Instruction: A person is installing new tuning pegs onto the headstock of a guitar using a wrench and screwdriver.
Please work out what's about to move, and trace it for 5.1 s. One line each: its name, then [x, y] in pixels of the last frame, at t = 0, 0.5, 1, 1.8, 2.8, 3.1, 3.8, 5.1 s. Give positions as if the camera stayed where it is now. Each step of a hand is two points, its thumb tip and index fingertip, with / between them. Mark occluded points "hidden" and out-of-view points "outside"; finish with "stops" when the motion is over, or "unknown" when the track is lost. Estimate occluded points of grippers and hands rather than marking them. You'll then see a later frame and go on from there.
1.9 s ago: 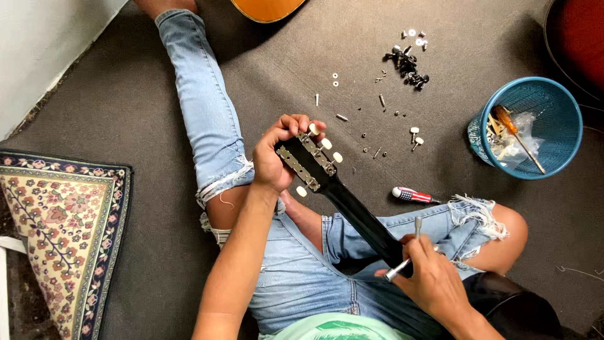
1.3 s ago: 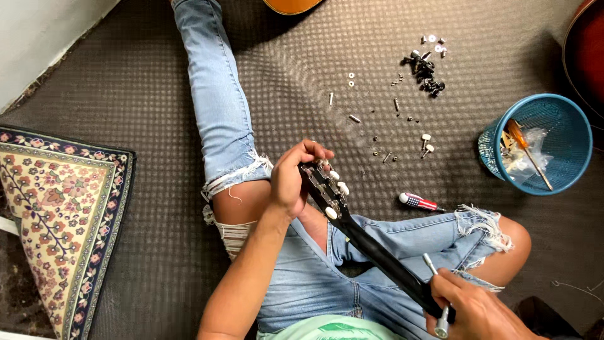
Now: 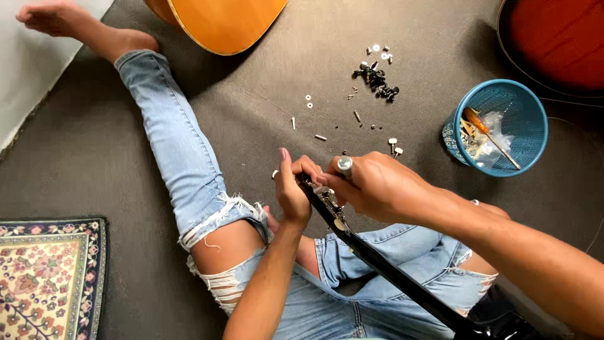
black acoustic guitar: [406, 281] [399, 279] [402, 277] [400, 271] stops
Y-shaped metal socket wrench: [343, 172] [355, 195] [347, 190] [345, 192] [339, 198] [338, 201] [334, 202] [342, 202]
left hand: [280, 150]/[317, 183] [292, 161]/[328, 192] [295, 161]/[329, 190] [294, 164]/[329, 191] [300, 162]/[327, 191] stops
right hand: [326, 176]/[333, 191] [349, 199]/[344, 198] [343, 192]/[350, 194] [343, 195]/[352, 192] [345, 199]/[349, 192] [350, 201]/[351, 191] [343, 197]/[345, 189] [344, 196]/[340, 190]

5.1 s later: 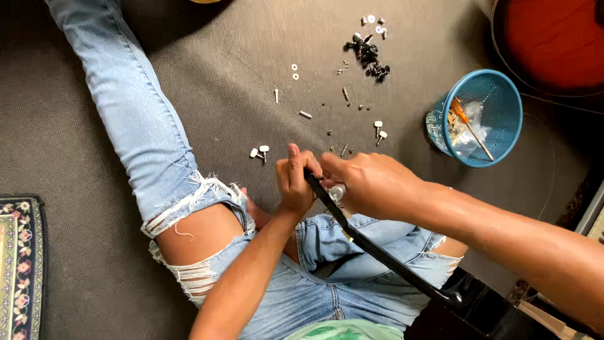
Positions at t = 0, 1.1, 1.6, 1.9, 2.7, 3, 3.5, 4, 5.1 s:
Y-shaped metal socket wrench: [337, 192] [346, 171] [348, 178] [346, 180] [339, 181] [329, 184] [323, 185] [322, 189] [337, 174]
left hand: [290, 146]/[318, 180] [299, 143]/[317, 172] [300, 146]/[316, 176] [300, 146]/[317, 176] [303, 148]/[315, 178] stops
right hand: [339, 185]/[334, 178] [327, 180]/[313, 176] [323, 187]/[316, 179] [324, 187]/[316, 179] [326, 189]/[318, 184] [332, 194]/[335, 201] [335, 186]/[334, 188] [334, 187]/[330, 189] [326, 183]/[336, 191]

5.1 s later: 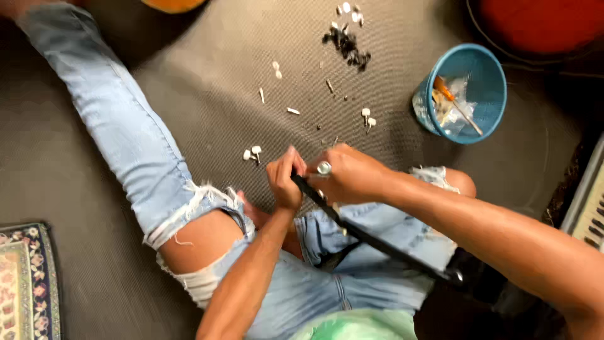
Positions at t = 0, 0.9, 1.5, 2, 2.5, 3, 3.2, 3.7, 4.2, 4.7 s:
black acoustic guitar: [392, 251] [400, 261] [386, 275] [378, 241] [367, 234] [366, 232] [370, 234] [374, 238] stops
Y-shaped metal socket wrench: [324, 170] [372, 147] stops
tuning peg with white knob: [257, 153] [257, 153] hidden hidden hidden hidden hidden hidden hidden [229, 171]
left hand: [291, 149]/[303, 177] [283, 156]/[296, 183] [279, 165]/[301, 207] [196, 150]/[236, 110] [219, 156]/[231, 144] [204, 155]/[219, 139] [237, 162]/[238, 158] [301, 189]/[284, 185] [278, 203]/[270, 197] [236, 173]/[227, 169]
right hand: [314, 180]/[325, 187] [370, 190]/[367, 169] [366, 272]/[389, 271] [329, 228]/[356, 215] [320, 213]/[343, 208] [321, 213]/[341, 207] [326, 214]/[345, 208] [335, 215]/[343, 206] stops

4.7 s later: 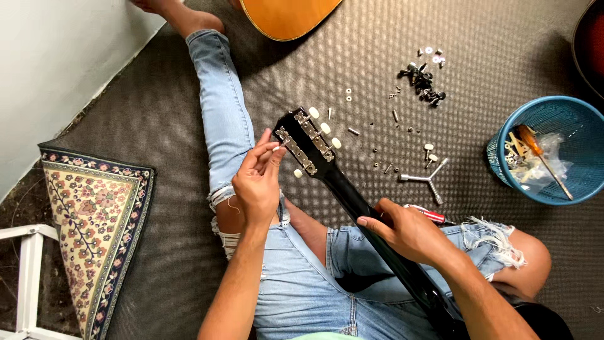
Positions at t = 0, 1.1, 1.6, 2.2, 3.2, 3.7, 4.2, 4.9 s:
black acoustic guitar: [394, 259] [395, 258] [399, 259] [379, 241] [373, 234] stops
right hand: [362, 222]/[374, 219] [363, 223]/[375, 219] [362, 226]/[381, 222] [289, 141]/[284, 100] [285, 139]/[283, 101] [282, 141]/[280, 103] [280, 143]/[279, 103] [276, 145]/[276, 98]

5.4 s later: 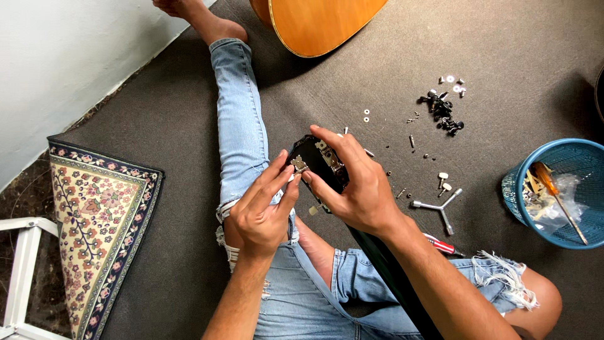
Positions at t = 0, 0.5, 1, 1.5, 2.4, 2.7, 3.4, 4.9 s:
black acoustic guitar: [396, 281] [399, 283] [397, 282] [396, 282] [415, 279] [427, 278] [424, 243] [406, 198]
Y-shaped metal socket wrench: [441, 208] [441, 208] [441, 208] [441, 208] [441, 208] [444, 208] [440, 160] [403, 111]
tuning peg with white knob: [293, 176] [292, 175] [290, 176] [288, 178] [302, 159] [315, 147] [330, 130] [331, 132]
left hand: [298, 178]/[295, 169] [298, 178]/[291, 170] [300, 179]/[289, 158] [299, 177]/[292, 151] [310, 160]/[300, 133] [324, 145]/[315, 122] [342, 130]/[338, 101] [346, 133]/[343, 98]
right hand: [304, 174]/[310, 127] [307, 176]/[311, 128] [304, 179]/[308, 129] [306, 184]/[311, 130] [422, 197]/[433, 158] [451, 215]/[450, 199] [439, 161]/[426, 150] [379, 114]/[386, 103]

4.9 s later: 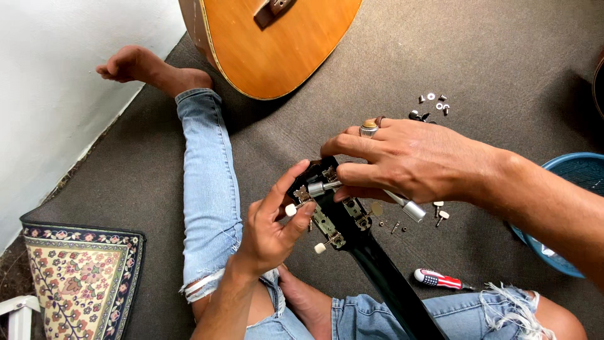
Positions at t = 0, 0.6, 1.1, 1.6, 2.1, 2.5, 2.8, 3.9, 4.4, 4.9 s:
black acoustic guitar: [387, 283] [387, 275] [384, 274] [383, 270] [381, 267] [380, 265] [389, 260] [400, 261] [402, 257] [398, 255]
Y-shaped metal socket wrench: [368, 186] [349, 184] [374, 177] [375, 178] [372, 178] [367, 180] [372, 172] [388, 169] [394, 168] [384, 166]
left hand: [311, 209]/[303, 165] [313, 206]/[301, 168] [310, 209]/[303, 170] [310, 212]/[300, 169] [311, 211]/[304, 170] [311, 211]/[306, 172] [318, 196]/[307, 157] [287, 158]/[333, 140] [285, 136]/[353, 151] [295, 130]/[354, 154]
right hand: [340, 195]/[348, 177] [308, 201]/[333, 179] [333, 196]/[347, 175] [323, 192]/[353, 172] [319, 174]/[360, 175] [320, 171]/[349, 178] [331, 163]/[357, 170] [346, 155]/[376, 175] [351, 154]/[379, 172] [340, 159]/[367, 167]

